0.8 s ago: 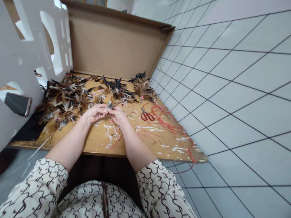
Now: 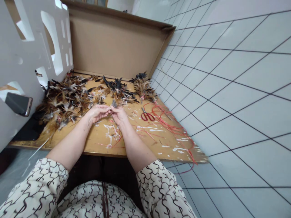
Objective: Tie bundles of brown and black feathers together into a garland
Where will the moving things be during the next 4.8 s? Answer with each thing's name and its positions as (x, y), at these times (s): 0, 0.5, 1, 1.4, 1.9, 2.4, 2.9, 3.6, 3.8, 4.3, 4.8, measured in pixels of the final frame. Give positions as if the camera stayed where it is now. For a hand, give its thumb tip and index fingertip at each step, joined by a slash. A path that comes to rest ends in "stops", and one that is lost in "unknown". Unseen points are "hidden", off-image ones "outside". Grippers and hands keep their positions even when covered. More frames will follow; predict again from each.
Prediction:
brown feather bundle: (115, 102) (114, 102) (113, 102) (114, 103) (115, 103) (115, 105) (113, 106) (107, 100) (108, 100) (106, 99) (109, 101)
short white string: hidden hidden hidden hidden hidden hidden hidden (120, 109) (118, 112) (111, 109) (111, 111)
left hand: (110, 110)/(110, 109) (109, 110)/(109, 109) (109, 111)/(109, 110) (109, 111)/(108, 111) (110, 110)/(109, 110) (111, 111)/(110, 111) (108, 110)/(108, 110) (107, 106)/(105, 107) (108, 107)/(106, 108) (106, 105)/(104, 106) (109, 108)/(107, 109)
right hand: (108, 106)/(111, 108) (107, 107)/(109, 108) (107, 108)/(109, 108) (106, 108)/(108, 108) (108, 107)/(110, 108) (108, 107)/(110, 108) (116, 101)/(120, 104) (121, 110)/(121, 112) (118, 112)/(119, 113) (114, 111)/(115, 112) (112, 112)/(114, 111)

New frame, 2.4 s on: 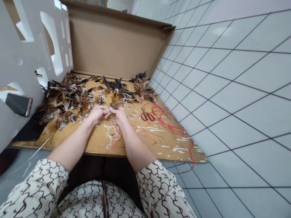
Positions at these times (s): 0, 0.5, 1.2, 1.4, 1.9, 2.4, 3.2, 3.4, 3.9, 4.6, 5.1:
brown feather bundle: (115, 105) (113, 106) (107, 100) (108, 101) (106, 100) (109, 101) (101, 97) (106, 98) (110, 100) (104, 99) (110, 101)
short white string: hidden hidden (120, 109) (118, 112) (111, 110) (110, 111) (109, 110) (110, 110) (108, 110) stops
left hand: (111, 111)/(109, 111) (108, 110)/(107, 111) (106, 106)/(105, 107) (108, 107)/(106, 108) (106, 105)/(104, 106) (108, 108)/(107, 109) (101, 102)/(101, 104) (106, 104)/(105, 106) (111, 105)/(108, 107) (105, 104)/(104, 106) (112, 107)/(107, 109)
right hand: (107, 107)/(110, 108) (115, 101)/(120, 104) (121, 110)/(121, 112) (118, 112)/(119, 114) (114, 112)/(115, 112) (112, 112)/(114, 112) (118, 115)/(115, 114) (117, 112)/(114, 111) (107, 112)/(107, 112) (113, 108)/(112, 109) (108, 110)/(105, 113)

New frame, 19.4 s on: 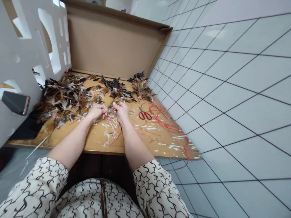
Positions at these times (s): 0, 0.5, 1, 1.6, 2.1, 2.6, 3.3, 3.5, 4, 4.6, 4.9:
brown feather bundle: (111, 106) (106, 100) (104, 99) (111, 105) (111, 106) (112, 106) (124, 90) hidden hidden hidden hidden
small light brown feather: hidden hidden hidden hidden hidden hidden hidden hidden (92, 103) (96, 102) (102, 105)
left hand: (110, 110)/(107, 112) (105, 106)/(104, 107) (104, 105)/(103, 105) (109, 110)/(106, 111) (109, 110)/(106, 111) (108, 108)/(106, 109) (89, 97)/(91, 97) (92, 103)/(94, 100) (91, 107)/(93, 107) (95, 103)/(95, 103) (103, 103)/(100, 102)
right hand: (111, 101)/(115, 106) (118, 100)/(121, 104) (108, 103)/(110, 106) (111, 102)/(114, 105) (111, 103)/(115, 106) (107, 105)/(110, 108) (117, 92)/(121, 85) (107, 99)/(109, 95) (108, 107)/(108, 106) (104, 110)/(104, 109) (103, 104)/(103, 108)

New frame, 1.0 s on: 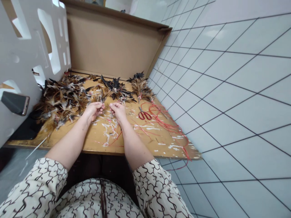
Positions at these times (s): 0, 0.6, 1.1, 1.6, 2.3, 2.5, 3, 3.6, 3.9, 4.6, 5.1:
brown feather bundle: (103, 99) (111, 105) (111, 106) (112, 106) (124, 90) hidden hidden hidden hidden hidden hidden
small light brown feather: hidden hidden hidden hidden hidden hidden (92, 103) (96, 102) (102, 105) (106, 107) (107, 106)
left hand: (103, 105)/(103, 105) (109, 110)/(106, 111) (109, 110)/(106, 111) (107, 108)/(106, 109) (89, 98)/(91, 97) (92, 103)/(94, 101) (91, 107)/(93, 107) (94, 103)/(95, 103) (102, 103)/(100, 103) (107, 108)/(104, 107) (107, 106)/(105, 106)
right hand: (108, 103)/(110, 107) (110, 102)/(114, 105) (110, 103)/(115, 106) (106, 105)/(110, 109) (117, 92)/(121, 85) (106, 99)/(109, 95) (108, 107)/(108, 106) (104, 110)/(104, 109) (103, 104)/(103, 108) (105, 104)/(109, 107) (108, 103)/(112, 106)

